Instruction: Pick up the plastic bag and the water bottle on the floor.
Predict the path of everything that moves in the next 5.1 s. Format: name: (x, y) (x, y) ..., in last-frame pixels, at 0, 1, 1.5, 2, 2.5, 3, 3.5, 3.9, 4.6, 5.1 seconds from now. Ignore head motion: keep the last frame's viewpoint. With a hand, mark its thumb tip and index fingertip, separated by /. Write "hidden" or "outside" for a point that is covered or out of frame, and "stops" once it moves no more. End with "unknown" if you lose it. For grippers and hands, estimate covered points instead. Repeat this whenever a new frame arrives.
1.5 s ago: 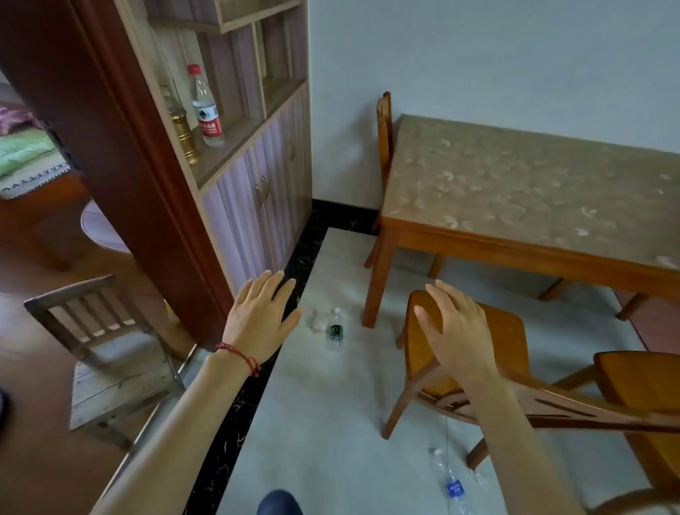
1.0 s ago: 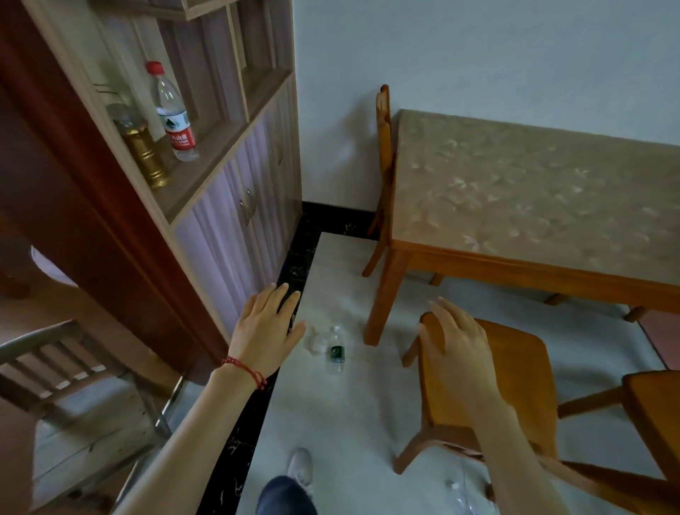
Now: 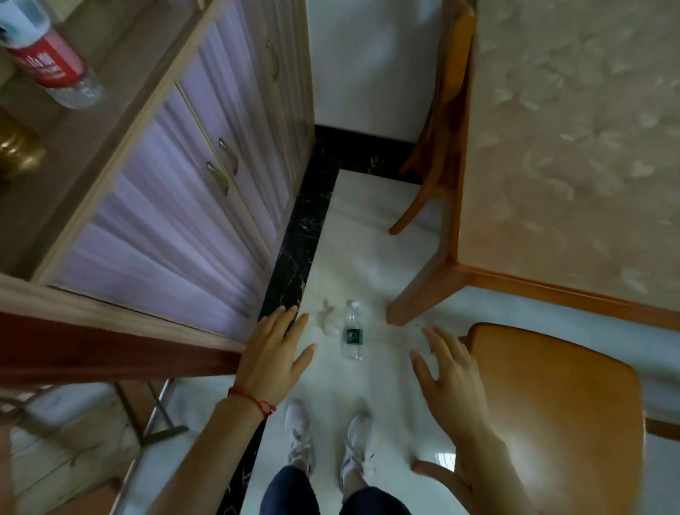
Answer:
crumpled clear plastic bag: (331, 321) (331, 321) (331, 321) (333, 318) (327, 319) (316, 318) (312, 324) (307, 326) (303, 326) (252, 324)
green-label water bottle: (354, 332) (354, 332) (354, 332) (354, 332) (354, 332) (352, 334) (351, 333) (354, 342) (365, 350) (351, 366)
left hand: (314, 330)/(300, 327) (326, 324)/(322, 314) (334, 331)/(327, 313) (337, 327)/(332, 311) (325, 318)/(322, 319) (312, 318)/(309, 318) (308, 325)/(305, 322) (300, 326)/(298, 325) (293, 328)/(290, 321) (238, 324)/(236, 321)
right hand: (413, 351)/(421, 332) (367, 327)/(374, 318) (360, 329)/(365, 320) (361, 331)/(365, 323) (356, 324)/(361, 317) (346, 325)/(357, 317) (347, 323)/(358, 315) (349, 328)/(361, 320) (362, 330)/(372, 312) (345, 341)/(359, 318)

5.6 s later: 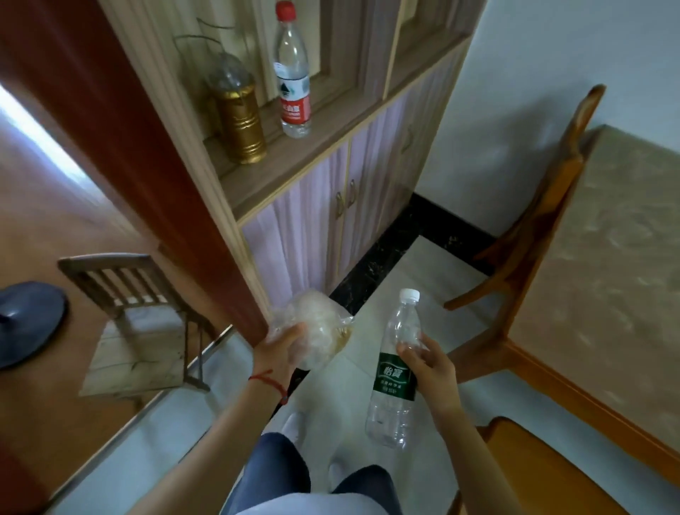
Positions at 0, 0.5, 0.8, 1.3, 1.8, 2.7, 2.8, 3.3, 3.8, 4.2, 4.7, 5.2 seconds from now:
crumpled clear plastic bag: (316, 329) (217, 398) (102, 484) outside outside hidden hidden hidden hidden outside outside outside
green-label water bottle: (396, 371) (335, 384) (267, 409) (141, 486) outside outside outside outside outside outside outside outside
left hand: (304, 325)/(300, 322) (198, 403)/(195, 400) (80, 498)/(81, 495) outside outside unknown
right hand: (399, 348)/(409, 330) (315, 376)/(320, 358) (212, 424)/(219, 395) outside outside outside outside unknown

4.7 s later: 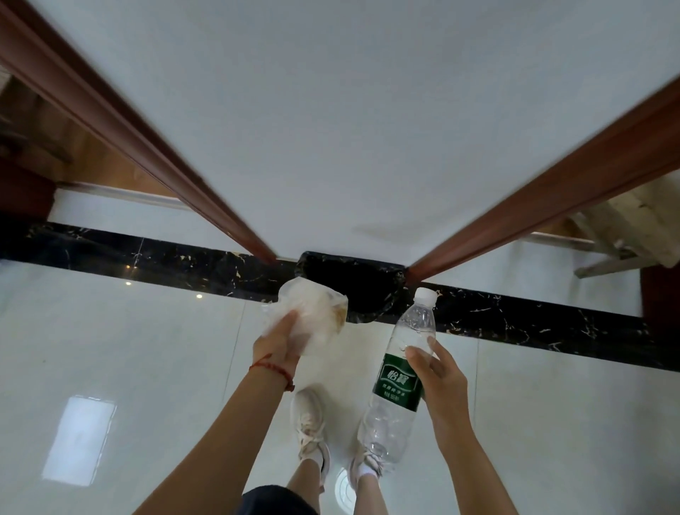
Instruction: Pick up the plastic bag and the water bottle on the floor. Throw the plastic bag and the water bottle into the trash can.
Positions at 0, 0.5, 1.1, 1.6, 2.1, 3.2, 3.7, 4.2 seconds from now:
crumpled clear plastic bag: (311, 312) (337, 284) (326, 290) (326, 290) hidden hidden hidden hidden
green-label water bottle: (401, 376) (405, 377) (383, 331) (365, 286) (347, 293) stops
left hand: (296, 311)/(294, 314) (319, 286)/(319, 279) (307, 335)/(300, 320) (298, 323)/(291, 310) (303, 331)/(296, 317) (343, 420)/(335, 367) outside/(500, 480) outside
right hand: (406, 350)/(421, 333) (409, 346)/(425, 332) (359, 319)/(377, 296) (342, 295)/(347, 254) (369, 324)/(382, 296) (484, 477)/(520, 441) outside outside

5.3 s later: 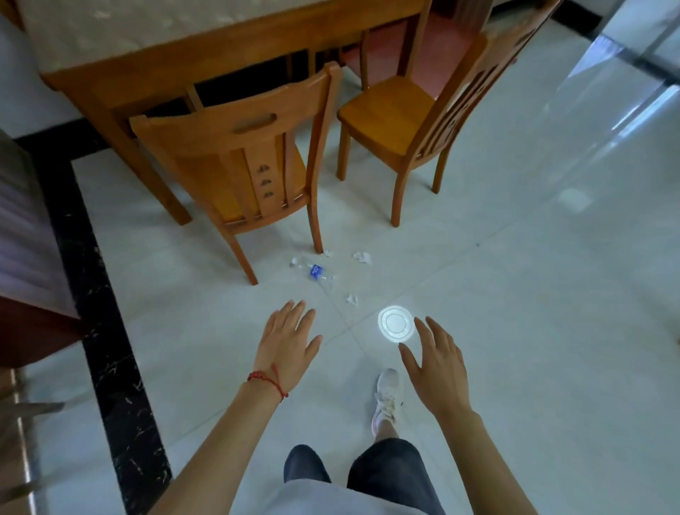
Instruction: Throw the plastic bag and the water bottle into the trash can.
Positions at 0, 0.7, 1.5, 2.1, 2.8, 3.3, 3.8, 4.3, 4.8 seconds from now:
small crumpled white tissue: (352, 299) (352, 299) (352, 299) (352, 299) (352, 299) (351, 297) (354, 298) (354, 285) (356, 284)
left hand: (316, 338)/(305, 328) (360, 238)/(344, 222) (344, 232)/(333, 223) (337, 254)/(327, 255) (334, 287)/(327, 284) (334, 292)/(327, 291) (335, 295)/(328, 292) (323, 272)/(313, 284) (322, 265)/(312, 272)
right hand: (403, 347)/(417, 322) (427, 237)/(430, 222) (389, 224)/(391, 216) (369, 260)/(367, 251) (359, 291)/(355, 282) (349, 300)/(345, 292) (351, 300)/(348, 298) (351, 283)/(348, 284) (354, 280)/(353, 286)

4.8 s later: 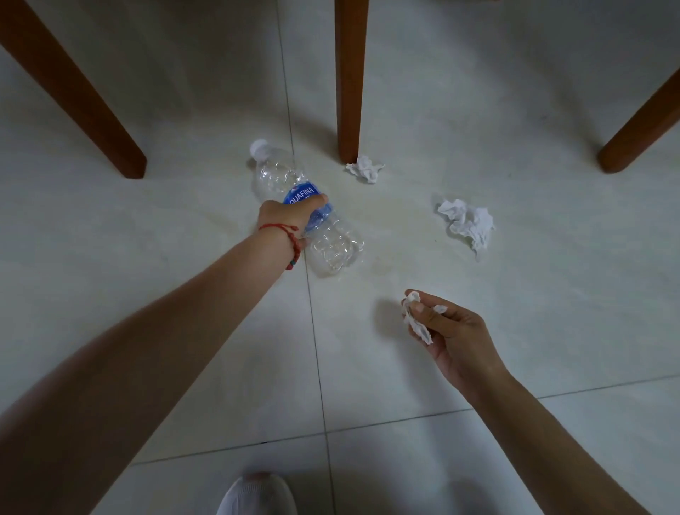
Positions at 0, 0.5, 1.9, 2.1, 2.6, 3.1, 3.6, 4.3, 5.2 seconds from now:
blue-label Aquafina water bottle: (308, 207) (355, 248) hidden hidden hidden hidden hidden hidden hidden
small crumpled white tissue: (418, 317) (449, 302) hidden hidden hidden hidden hidden hidden hidden
left hand: (328, 194)/(297, 207) (370, 264)/(363, 248) unknown
right hand: (417, 306)/(399, 313) (452, 291)/(435, 286) unknown

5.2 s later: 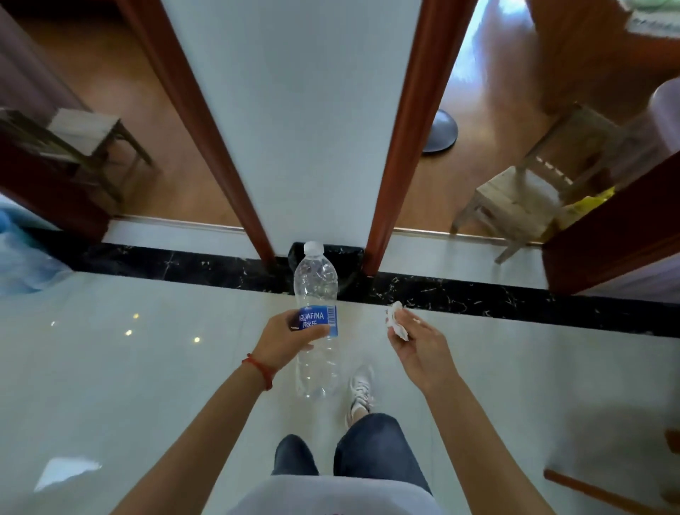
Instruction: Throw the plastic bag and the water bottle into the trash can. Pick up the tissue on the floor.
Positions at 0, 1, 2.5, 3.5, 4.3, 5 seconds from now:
blue-label Aquafina water bottle: (317, 319) (319, 288) (326, 261) stops
small crumpled white tissue: (396, 321) (376, 287) (358, 282) (335, 273) (335, 273) hidden
left hand: (325, 325)/(318, 314) (328, 267)/(326, 266) (315, 265)/(307, 265) (304, 259)/(297, 258) (319, 246)/(311, 240) (418, 293)/(407, 279)
right hand: (394, 312)/(390, 308) (369, 260)/(367, 261) (349, 260)/(350, 269) (332, 256)/(338, 249) (374, 250)/(387, 243) (493, 349)/(510, 346)

